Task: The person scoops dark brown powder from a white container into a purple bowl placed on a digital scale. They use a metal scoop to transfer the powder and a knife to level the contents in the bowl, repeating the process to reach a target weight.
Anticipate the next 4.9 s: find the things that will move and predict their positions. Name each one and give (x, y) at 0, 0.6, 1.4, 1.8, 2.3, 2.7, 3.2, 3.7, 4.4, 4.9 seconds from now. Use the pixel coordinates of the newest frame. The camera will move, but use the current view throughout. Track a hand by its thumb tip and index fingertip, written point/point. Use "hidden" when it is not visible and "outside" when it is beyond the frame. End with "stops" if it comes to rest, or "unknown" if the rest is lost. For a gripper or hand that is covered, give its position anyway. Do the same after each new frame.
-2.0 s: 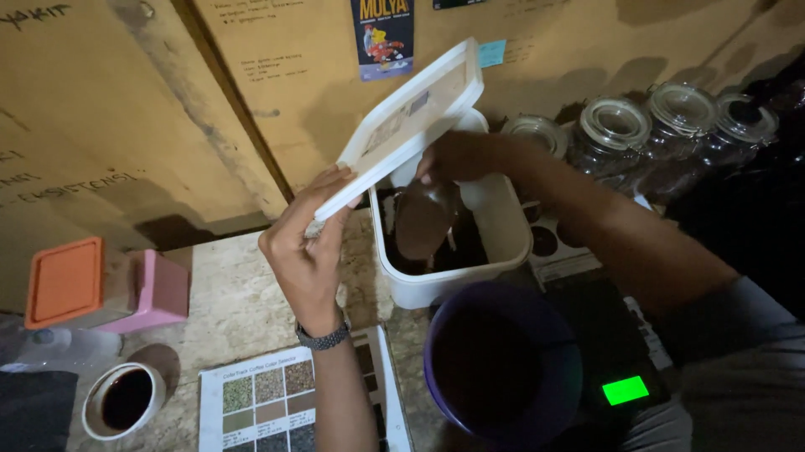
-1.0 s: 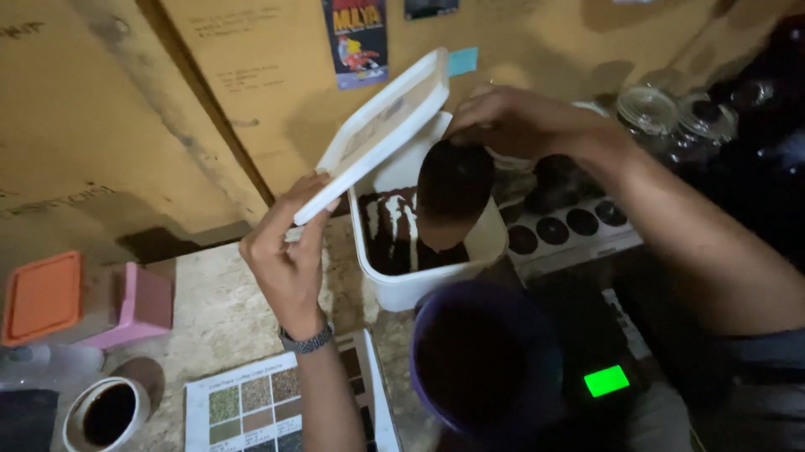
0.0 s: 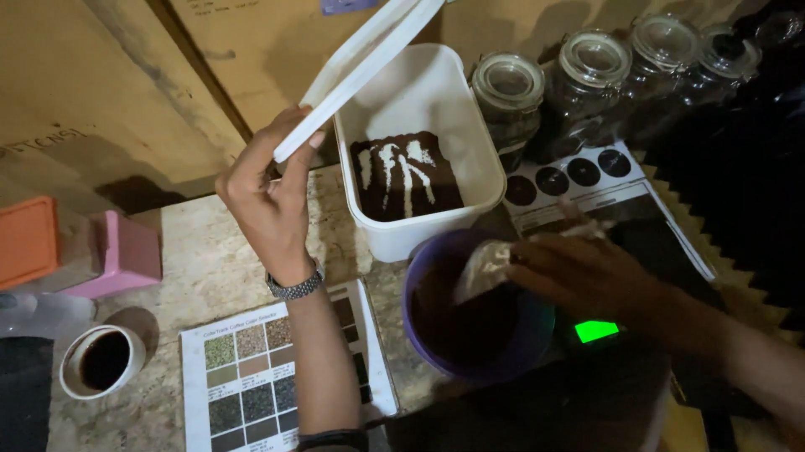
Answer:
white plastic container lid: (362, 56) (365, 45) (349, 37) (347, 38) (349, 37) (351, 41) (357, 37) (350, 38) stops
metal scoop: (488, 269) (501, 188) (377, 125) (379, 153) (402, 122) (425, 154) (434, 190) (393, 147) (390, 196) (394, 164)
left hand: (313, 131)/(307, 114) (311, 129)/(308, 113) (299, 118)/(301, 114) stops
right hand: (542, 270)/(512, 269) (579, 140)/(597, 127) (394, 118)/(395, 134) (398, 129)/(405, 145) (389, 78)/(390, 82) (415, 109)/(421, 114) (424, 177)/(416, 170) (401, 99)/(400, 98) (385, 181)/(372, 177) (391, 138)/(380, 138)

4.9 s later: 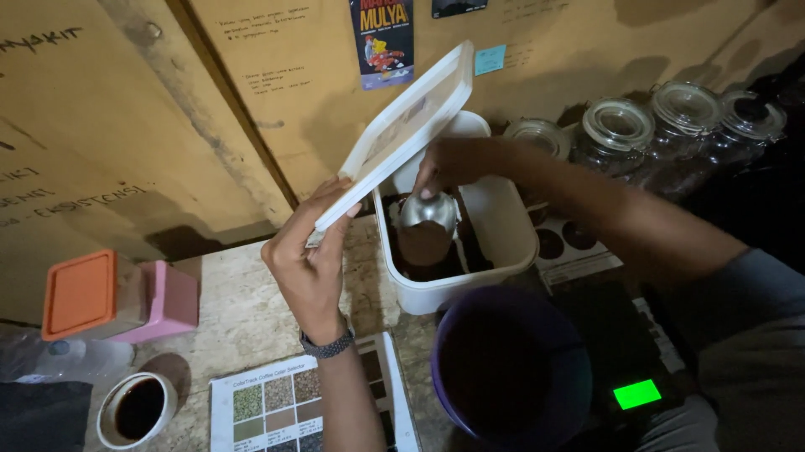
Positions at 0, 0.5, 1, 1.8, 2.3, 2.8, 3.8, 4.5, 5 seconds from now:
metal scoop: (425, 223) (434, 204) (490, 232) (514, 329) (541, 327) (467, 186) (434, 217) (430, 221) (429, 187)
left hand: (350, 199)/(353, 198) (350, 199)/(354, 190) (355, 207)/(353, 191) (363, 202)/(360, 200) (369, 206)/(361, 201) (368, 206)/(364, 203) (358, 197)/(363, 193) stops
right hand: (423, 199)/(413, 199) (430, 173)/(426, 173) (497, 172)/(478, 181) (553, 344)/(525, 324) (618, 351)/(562, 318) (496, 139)/(499, 153) (432, 185)/(435, 194) (413, 196)/(432, 200) (426, 168)/(440, 172)

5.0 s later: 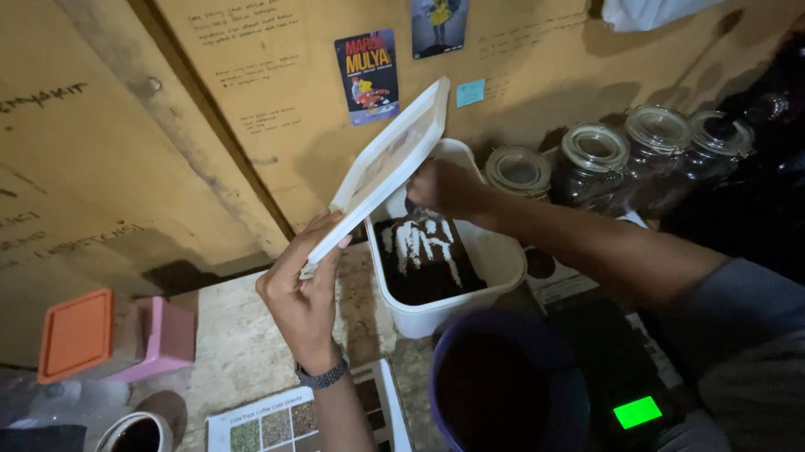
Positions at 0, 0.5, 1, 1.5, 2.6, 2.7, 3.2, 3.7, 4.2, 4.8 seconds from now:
metal scoop: (419, 211) (440, 259) hidden hidden (411, 233) (408, 224) (398, 216) (392, 225) (405, 228) (406, 249)
right hand: (415, 194)/(428, 197) (428, 224)/(434, 226) (417, 196)/(427, 207) (430, 215)/(432, 217) (423, 203)/(437, 219) (417, 199)/(434, 212) (410, 193)/(417, 199) (399, 202)/(412, 208) (417, 202)/(435, 214) (418, 224)/(431, 229)

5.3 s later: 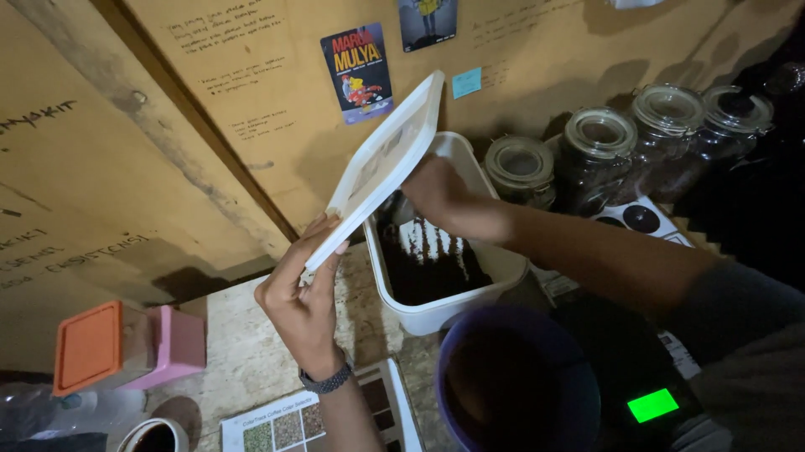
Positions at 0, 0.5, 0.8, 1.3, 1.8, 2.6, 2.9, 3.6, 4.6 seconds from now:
metal scoop: (398, 210) (407, 235) (415, 253) (418, 249) (424, 281) (427, 231) (436, 244) (430, 267) (466, 252)
right hand: (411, 174)/(418, 188) (415, 213)/(434, 240) (421, 215)/(444, 227) (418, 214)/(427, 216) (418, 262)/(421, 253) (421, 212)/(421, 201) (410, 210)/(426, 208) (424, 245)/(430, 237) (494, 203)/(497, 215)

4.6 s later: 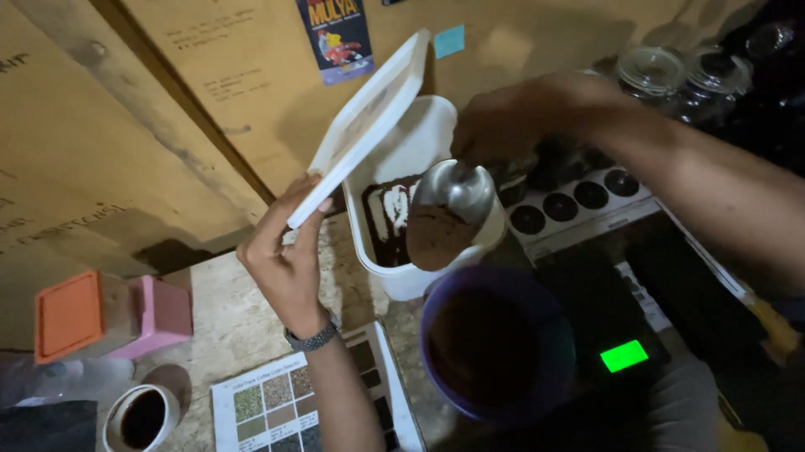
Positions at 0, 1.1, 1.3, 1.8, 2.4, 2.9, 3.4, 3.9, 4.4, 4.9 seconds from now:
metal scoop: (449, 211) (498, 316) (504, 307) (448, 176) (426, 195) (443, 225) (446, 232) (419, 207) (469, 226) (492, 288)
left hand: (324, 201)/(316, 183) (329, 202)/(321, 185) (327, 203)/(322, 187) (329, 200)/(328, 198) (328, 194)/(327, 192) (327, 194)/(326, 191) stops
right hand: (476, 161)/(480, 173) (547, 302)/(521, 288) (568, 279)/(533, 274) (481, 145)/(479, 148) (386, 134)/(403, 155) (429, 186)/(434, 190) (441, 210)/(437, 207) (416, 166)/(438, 173) (464, 180)/(486, 195) (549, 265)/(495, 253)

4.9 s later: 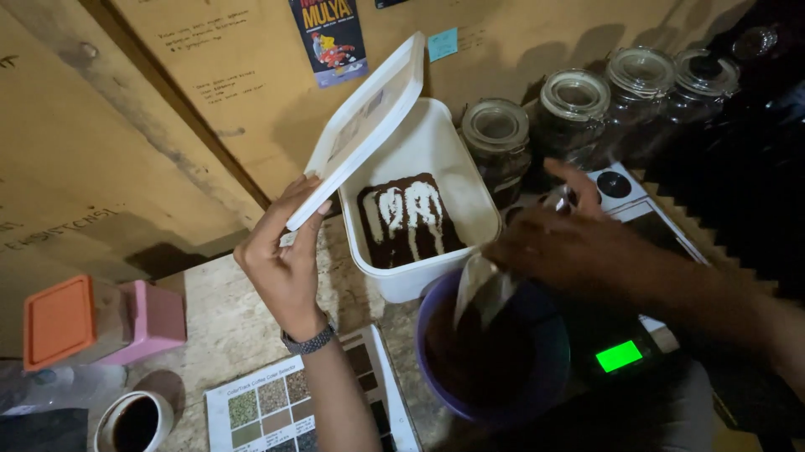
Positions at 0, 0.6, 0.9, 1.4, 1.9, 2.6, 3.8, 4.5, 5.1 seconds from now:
white plastic container lid: (364, 123) (366, 122) (365, 122) (366, 119) (361, 120) (367, 119) (416, 155) (430, 165) (440, 172)
metal scoop: (487, 285) (467, 184) (425, 190) (419, 209) (417, 240) (431, 184) (519, 288) (412, 231) hidden
left hand: (323, 201)/(315, 185) (325, 200)/(317, 184) (325, 198)/(322, 194) (324, 192)/(322, 188) (323, 193)/(319, 188) (323, 197)/(318, 181) (380, 227)/(377, 210) (395, 243)/(397, 223) (405, 253)/(409, 228)
right hand: (542, 262)/(489, 251) (527, 158)/(504, 141) (428, 145)/(437, 157) (402, 168)/(419, 174) (408, 214)/(405, 216) (445, 131)/(447, 144) (586, 273)/(562, 256) (458, 220)/(461, 209) (435, 233)/(438, 216)

